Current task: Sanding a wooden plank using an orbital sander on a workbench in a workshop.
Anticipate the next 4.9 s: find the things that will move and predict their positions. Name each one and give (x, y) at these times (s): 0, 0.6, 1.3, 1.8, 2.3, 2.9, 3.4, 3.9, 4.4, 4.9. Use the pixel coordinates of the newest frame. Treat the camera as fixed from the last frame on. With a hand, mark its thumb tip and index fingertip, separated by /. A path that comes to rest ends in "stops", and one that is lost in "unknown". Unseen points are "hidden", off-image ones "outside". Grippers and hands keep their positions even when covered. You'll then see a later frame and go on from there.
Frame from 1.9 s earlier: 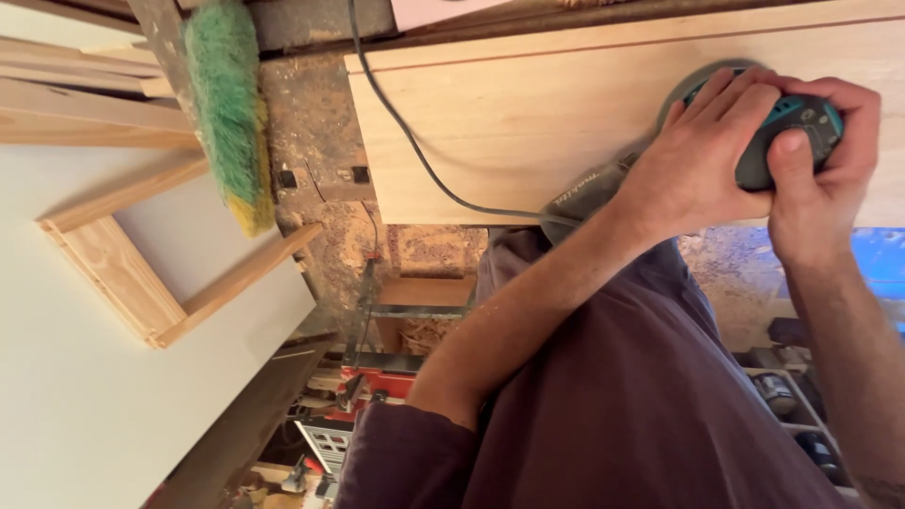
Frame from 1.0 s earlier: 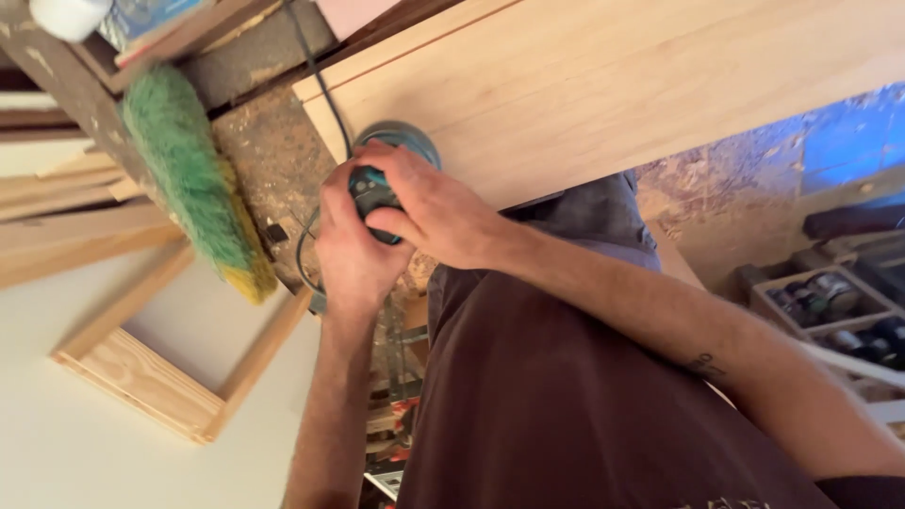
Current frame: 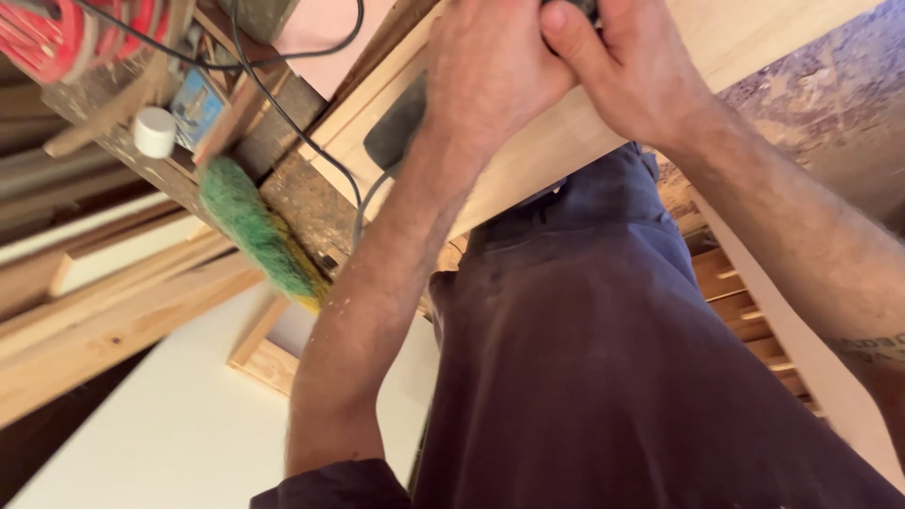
teal and black orbital sander: (488, 42) (450, 220) (488, 276) (727, 162) (723, 127) (493, 256) (678, 161) (839, 65) (553, 195) (426, 235)
left hand: (570, 30)/outside (479, 254)/(488, 201) (487, 298)/(494, 254) (722, 198)/(755, 129) (728, 171)/(745, 89) (503, 281)/(494, 217) (683, 211)/(693, 125) (893, 124)/(903, 9) (606, 224)/(558, 159) (467, 250)/(415, 220)

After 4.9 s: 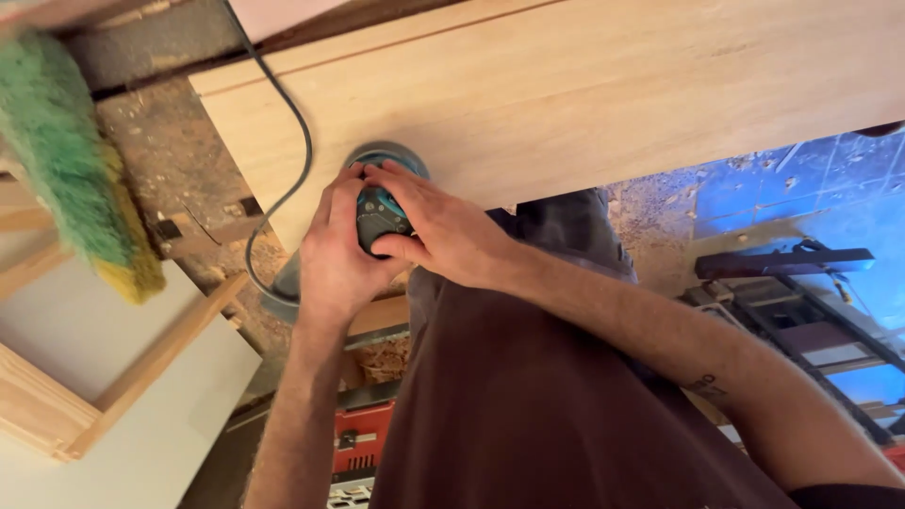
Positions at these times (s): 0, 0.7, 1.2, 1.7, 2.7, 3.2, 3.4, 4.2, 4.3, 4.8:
teal and black orbital sander: (379, 202) (662, 104) (769, 66) (593, 64) (437, 20) outside outside outside outside (732, 21)
left hand: (412, 233)/(370, 183) (685, 157)/(673, 79) (801, 113)/(821, 29) (653, 112)/(622, 19) (493, 63)/outside outside outside outside outside (755, 76)/outside
right hand: (375, 242)/(372, 167) (672, 154)/(679, 70) (832, 90)/(819, 26) (637, 87)/(633, 18) (423, 64)/outside outside outside outside outside (741, 39)/outside

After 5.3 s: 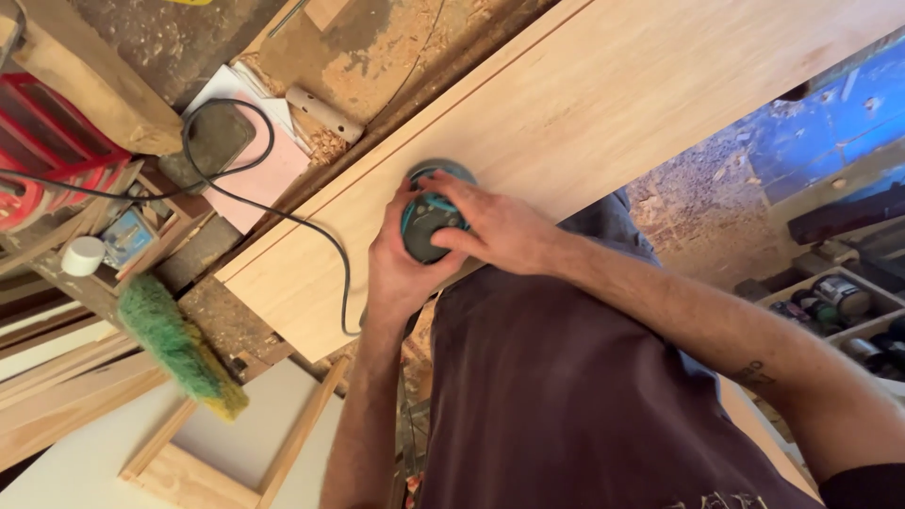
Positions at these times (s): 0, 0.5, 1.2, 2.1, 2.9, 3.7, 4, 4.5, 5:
teal and black orbital sander: (431, 219) (611, 48) (578, 90) (433, 194) (563, 24) (507, 118) (442, 186) (376, 241) (449, 146)
left hand: (468, 242)/(419, 187) (643, 98)/(603, 11) (624, 131)/(581, 43) (450, 223)/(410, 179) outside (551, 114)/(545, 77) (480, 191)/(463, 160) (345, 315)/(299, 304) (280, 306)/(238, 316)
right hand: (434, 236)/(426, 179) (632, 54)/outside (601, 89)/(593, 40) (418, 228)/(414, 166) (587, 5)/outside (511, 128)/(489, 87) (451, 188)/(427, 147) (380, 268)/(365, 229) (454, 152)/(458, 118)

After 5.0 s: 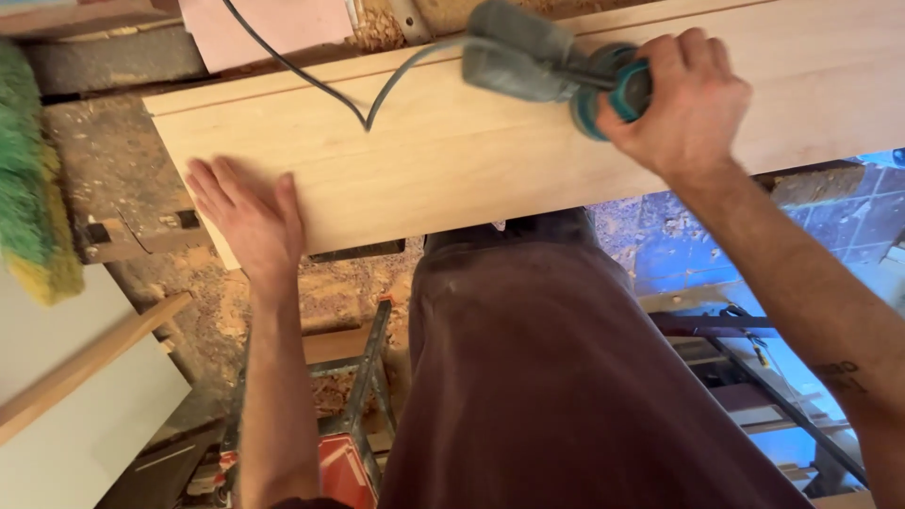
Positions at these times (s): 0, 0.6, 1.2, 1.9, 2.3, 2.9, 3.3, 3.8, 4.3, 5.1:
teal and black orbital sander: (608, 88) (622, 80) (633, 166) (519, 219) (473, 248) (564, 230) (657, 207) (698, 193) (589, 235) (457, 255)
left hand: (273, 171)/(207, 157) (290, 157)/(209, 147) (299, 169)/(223, 158) (313, 177)/(234, 164) (310, 170)/(233, 158) (305, 169)/(226, 158) (305, 176)/(221, 170) (306, 177)/(224, 168) (308, 180)/(226, 168) (314, 178)/(231, 168)
right hand: (607, 97)/(645, 63) (619, 54)/(668, 55) (630, 156)/(670, 156) (516, 225)/(543, 204) (454, 268)/(480, 231) (558, 230)/(589, 217) (662, 207)/(695, 194) (700, 187)/(736, 180) (583, 236)/(621, 224) (437, 272)/(457, 239)

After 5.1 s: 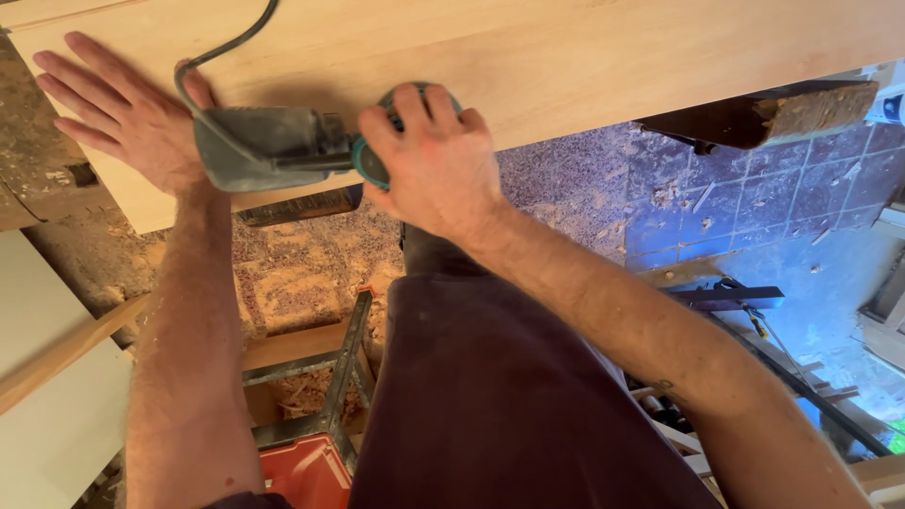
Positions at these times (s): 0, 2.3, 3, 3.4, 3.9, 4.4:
teal and black orbital sander: (382, 144) (468, 5) (407, 13) outside outside outside
left hand: (196, 63)/(73, 43) (192, 47)/(77, 29) (356, 140)/outside outside outside outside
right hand: (360, 172)/(376, 115) outside outside (623, 14)/outside (809, 63)/(835, 1) outside

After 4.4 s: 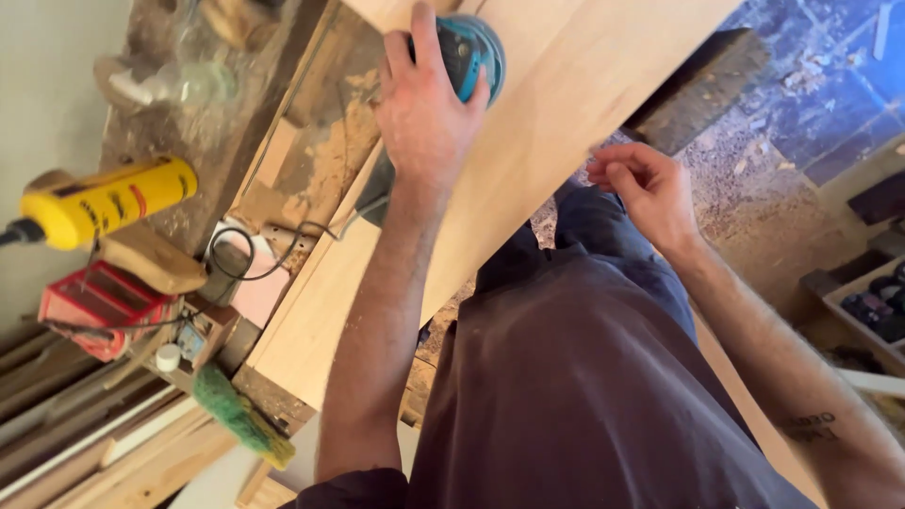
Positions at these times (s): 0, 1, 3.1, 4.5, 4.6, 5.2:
teal and black orbital sander: (452, 68) (521, 241) (683, 20) (375, 256) (389, 230) (532, 21)
left hand: (482, 72)/(423, 7) (555, 254)/(556, 195) (680, 73)/outside (405, 268)/(352, 239) (420, 248)/(368, 213) (551, 69)/outside
right hand: (614, 164)/(597, 157) (550, 263)/(568, 222) (701, 46)/outside (366, 276)/(354, 231) (382, 249)/(373, 203) (545, 35)/outside

